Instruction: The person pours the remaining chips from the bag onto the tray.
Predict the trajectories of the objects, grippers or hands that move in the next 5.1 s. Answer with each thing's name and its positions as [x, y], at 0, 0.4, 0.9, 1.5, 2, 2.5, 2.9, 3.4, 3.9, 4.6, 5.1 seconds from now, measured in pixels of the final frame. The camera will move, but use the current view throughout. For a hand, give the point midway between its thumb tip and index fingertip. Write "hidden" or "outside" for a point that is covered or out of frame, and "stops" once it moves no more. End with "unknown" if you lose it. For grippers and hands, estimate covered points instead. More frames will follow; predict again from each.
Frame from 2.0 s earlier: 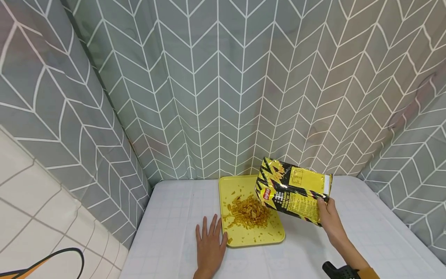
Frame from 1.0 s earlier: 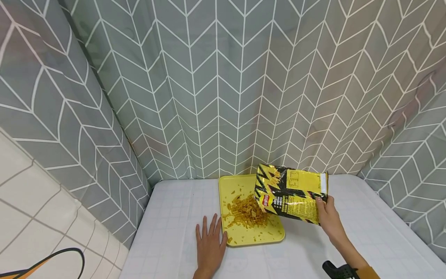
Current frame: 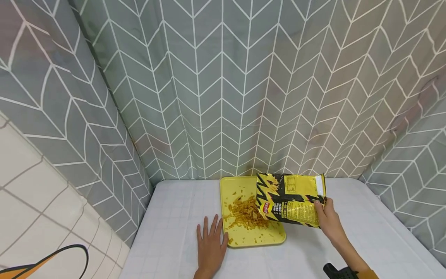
yellow and black chip bag: [291, 199] [290, 195] [289, 197] [293, 199] [293, 197] [290, 199] [291, 199] [292, 198] [290, 196] [293, 199] [300, 202]
right hand: [320, 201] [320, 199] [319, 200] [321, 201] [321, 200] [318, 200] [320, 200] [320, 201] [319, 200] [322, 203] [324, 212]

